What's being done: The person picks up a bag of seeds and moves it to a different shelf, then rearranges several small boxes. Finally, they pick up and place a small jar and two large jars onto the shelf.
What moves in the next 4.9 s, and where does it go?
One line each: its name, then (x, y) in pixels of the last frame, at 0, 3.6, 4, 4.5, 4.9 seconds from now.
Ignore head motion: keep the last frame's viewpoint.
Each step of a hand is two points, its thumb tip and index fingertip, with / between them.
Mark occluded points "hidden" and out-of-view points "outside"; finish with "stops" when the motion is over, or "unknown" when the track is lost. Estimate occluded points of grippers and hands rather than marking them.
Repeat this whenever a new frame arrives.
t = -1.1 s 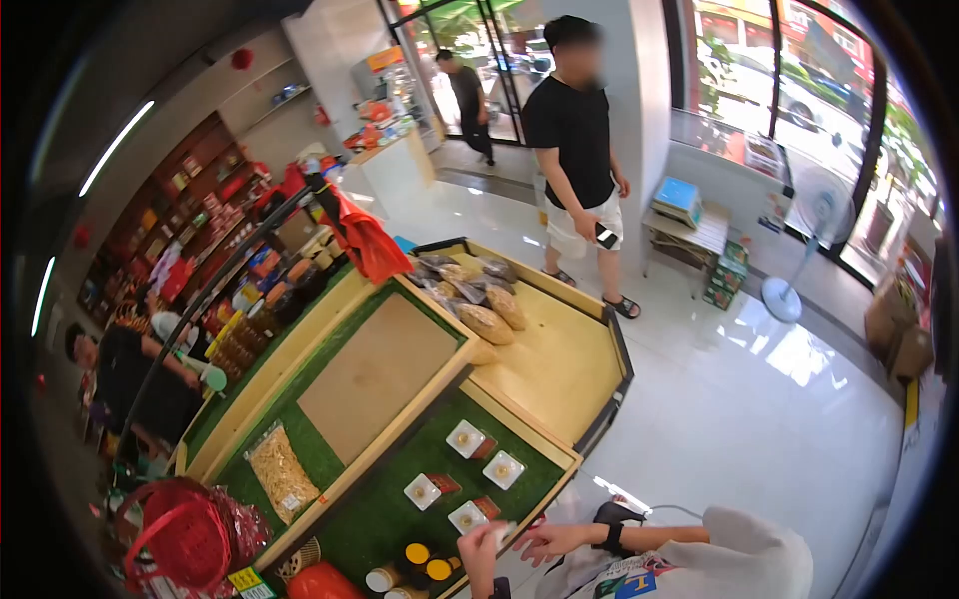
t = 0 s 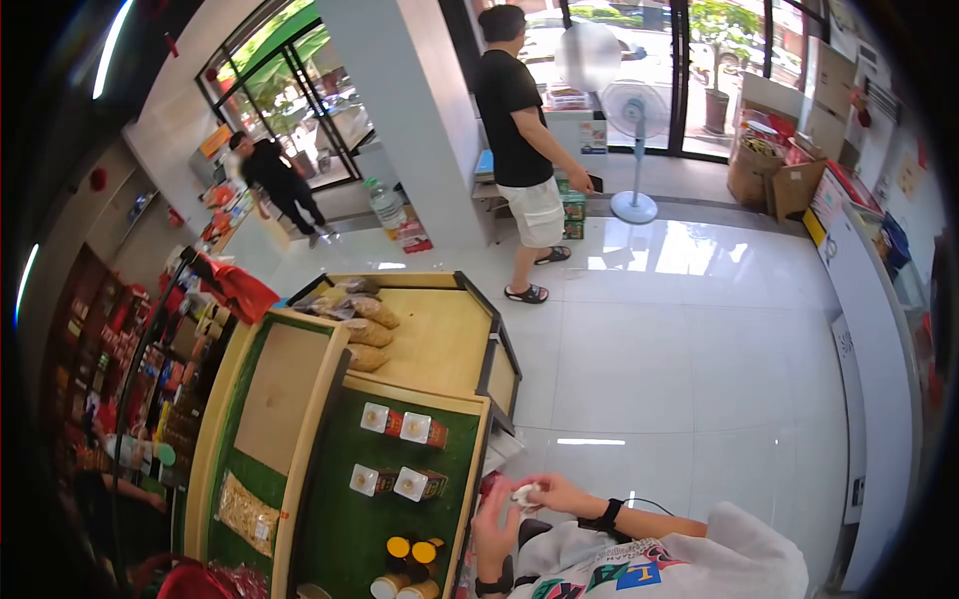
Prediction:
small white object: (524, 494) (434, 544) (420, 553) hidden hidden
left hand: (510, 502)/(498, 479) (256, 557)/(248, 548) (241, 570)/(218, 558) (243, 535)/(228, 529) (248, 535)/(231, 522)
right hand: (525, 496)/(512, 490) (436, 552)/(430, 552) (425, 558)/(415, 561) unknown

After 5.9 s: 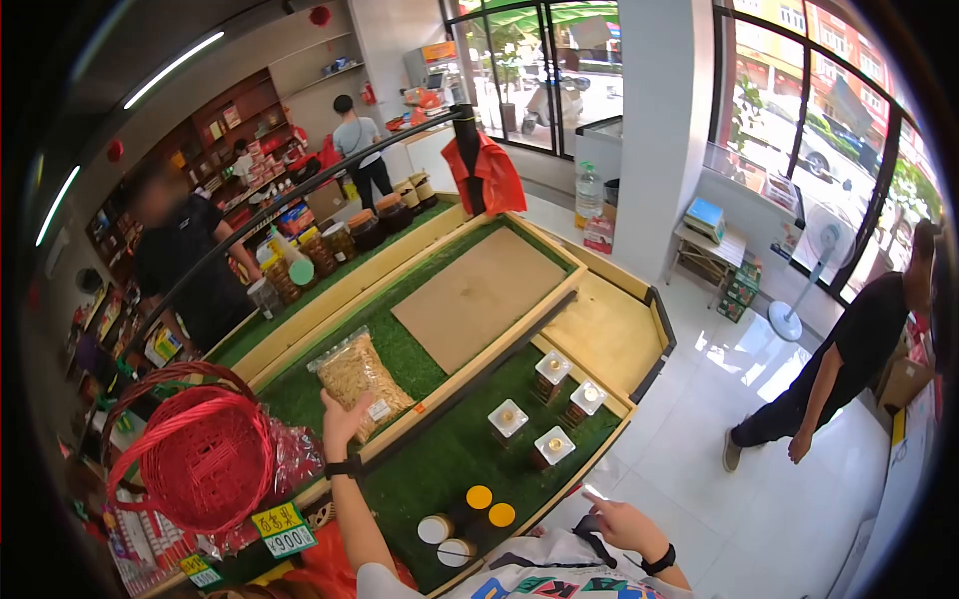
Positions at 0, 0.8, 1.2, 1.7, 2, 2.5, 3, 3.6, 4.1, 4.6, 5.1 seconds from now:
clear bag of pale seeds: (360, 382) (352, 386) (422, 429) (547, 484) (559, 483) (645, 444) (717, 422) (735, 353) (699, 312) (666, 289) (670, 313)
left hand: (368, 395)/(322, 389) (351, 402)/(342, 391) (422, 465)/(396, 436) (531, 491)/(523, 464) (566, 493)/(557, 472) (680, 441)/(669, 431) (755, 400)/(743, 397) (755, 316)/(746, 316) (720, 271)/(705, 282) (701, 249)/(684, 256) (703, 266)/(691, 271)
right hand: (602, 520)/(585, 494) (401, 385)/(404, 389) (445, 447)/(444, 418) (577, 504)/(580, 476) (602, 502)/(601, 472) (715, 444)/(705, 419) (769, 402)/(756, 409) (766, 319)/(758, 331) (721, 275)/(711, 289) (688, 251)/(684, 257) (693, 257)/(677, 261)

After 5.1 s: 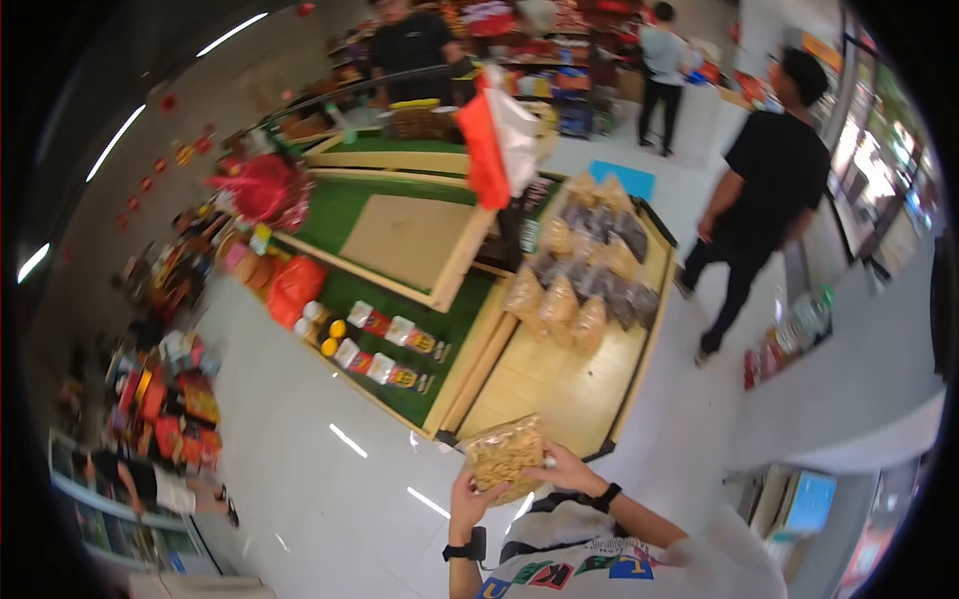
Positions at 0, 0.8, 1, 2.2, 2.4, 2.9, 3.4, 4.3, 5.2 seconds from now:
clear bag of pale seeds: (505, 457) (500, 459) (549, 449) (611, 332) stops
left hand: (507, 486)/(492, 462) (494, 482)/(480, 460) (545, 467)/(535, 444) (610, 342)/(593, 336) (600, 354)/(591, 343) (544, 441)/(534, 433) (498, 484)/(489, 471) (378, 480)/(374, 471) (383, 389)/(375, 372)
right hand: (524, 468)/(523, 443) (510, 467)/(510, 442) (566, 457)/(568, 437) (622, 330)/(622, 316) (624, 334)/(628, 312) (599, 398)/(588, 393) (556, 452)/(548, 437) (407, 474)/(397, 473) (387, 399)/(409, 368)

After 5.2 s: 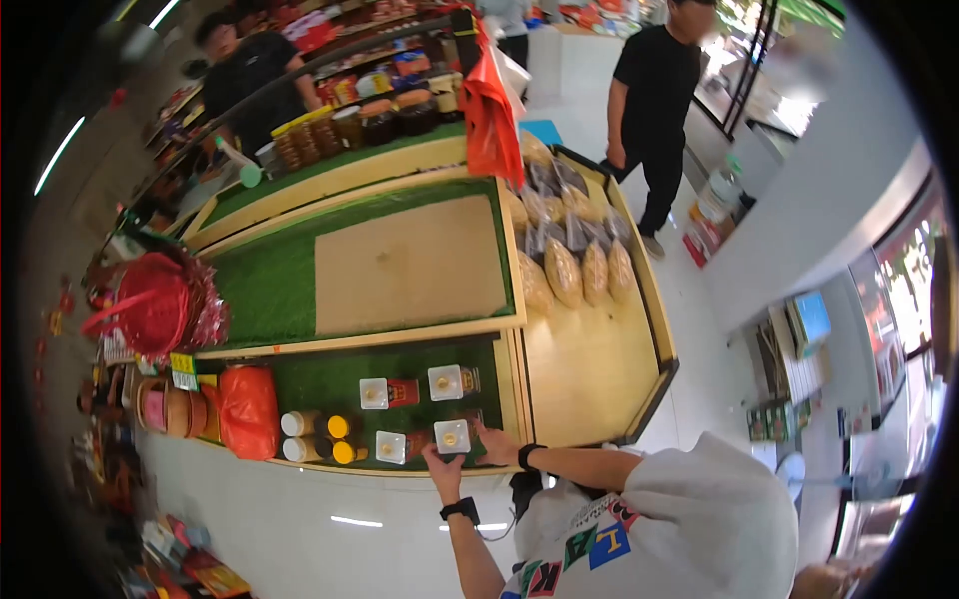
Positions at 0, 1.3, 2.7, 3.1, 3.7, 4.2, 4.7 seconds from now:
tall red tin with square silver top: (456, 436) (579, 429) (553, 356) stops
left hand: (462, 456)/(438, 446) (577, 446)/(567, 416) (551, 392)/(542, 377) (526, 458)/(518, 445) (465, 414)/(430, 402) (459, 407)/(437, 380) (454, 405)/(444, 387)
right hand: (475, 463)/(473, 416) (585, 437)/(589, 401) (563, 377)/(574, 349) (606, 455)/(605, 455) (496, 423)/(490, 403) (456, 399)/(460, 354) (453, 404)/(461, 368)

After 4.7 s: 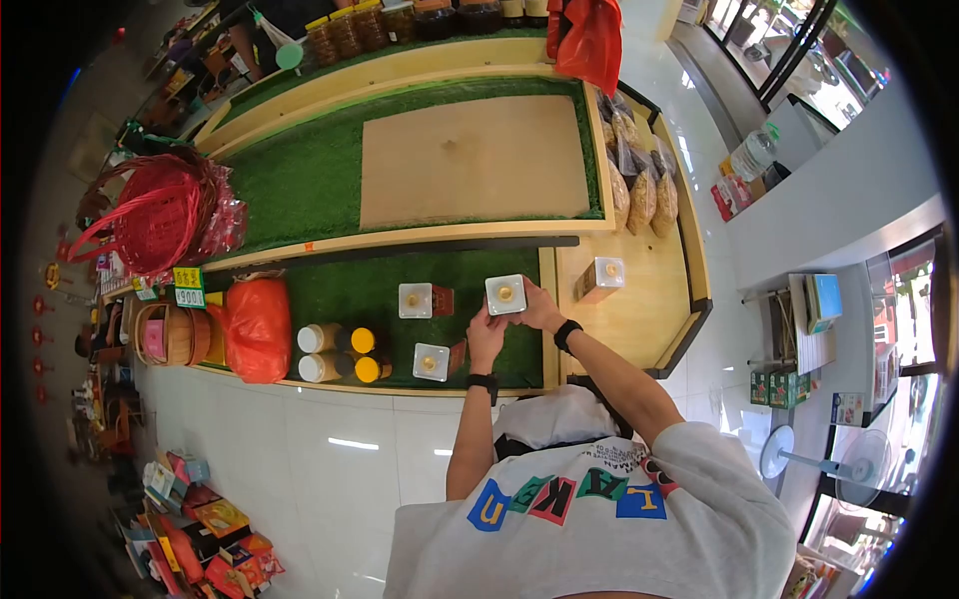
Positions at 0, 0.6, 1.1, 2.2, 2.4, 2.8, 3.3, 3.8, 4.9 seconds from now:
tall red tin with square silver top: (506, 295) (579, 314) (665, 327) (640, 277) (638, 278) stops
left hand: (506, 317)/(496, 297) (574, 336)/(567, 323) (654, 340)/(653, 327) (653, 299)/(622, 281) (651, 302)/(622, 285) (656, 309)/(630, 288) (650, 314)/(629, 287) (650, 314)/(630, 284) (457, 363)/(449, 347)
right hand: (504, 316)/(514, 278) (581, 339)/(585, 307) (668, 339)/(674, 313) (642, 287)/(646, 262) (639, 289)/(643, 264) (636, 287)/(643, 263) (634, 285)/(640, 263) (632, 286)/(638, 262) (602, 337)/(589, 326)

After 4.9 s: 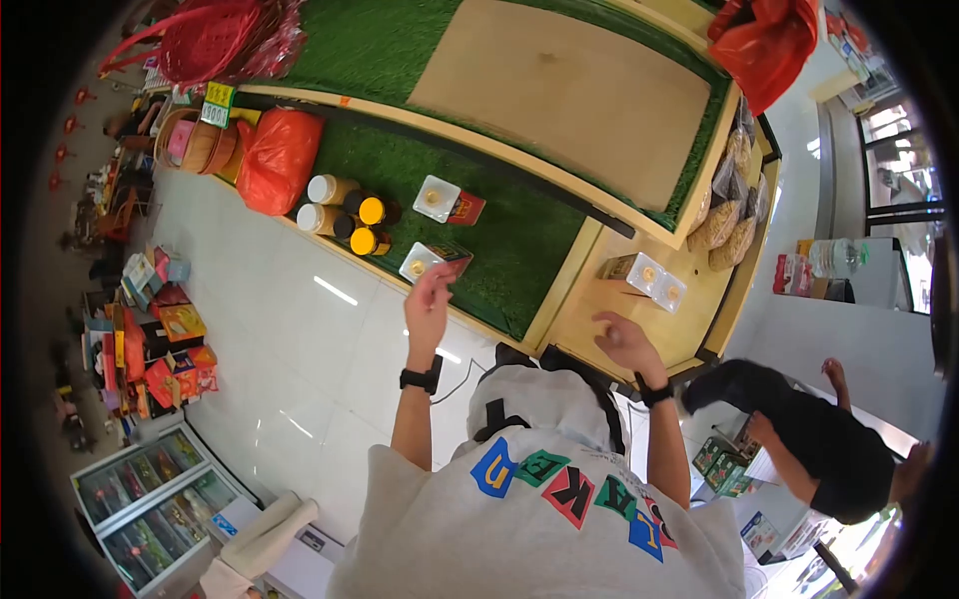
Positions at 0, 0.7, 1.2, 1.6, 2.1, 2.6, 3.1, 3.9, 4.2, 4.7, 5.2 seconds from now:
tall red tin with square silver top: (429, 265) (433, 270) (448, 272) (468, 283) (584, 355) (618, 350) (609, 323) (614, 307) stops
left hand: (443, 286)/(443, 266) (410, 268)/(414, 277) (441, 295)/(429, 260) (467, 316)/(457, 284) (582, 390)/(592, 340) (628, 377)/(630, 340) (616, 343)/(620, 321) (622, 319)/(628, 298) (622, 319)/(627, 292) (621, 319)/(628, 285) (613, 317)/(617, 298)
right hand: (600, 339)/(595, 320) (423, 296)/(457, 259) (438, 298)/(461, 261) (469, 319)/(481, 273) (580, 391)/(610, 353) (619, 373)/(643, 351) (613, 342)/(643, 317) (623, 321)/(645, 304) stops

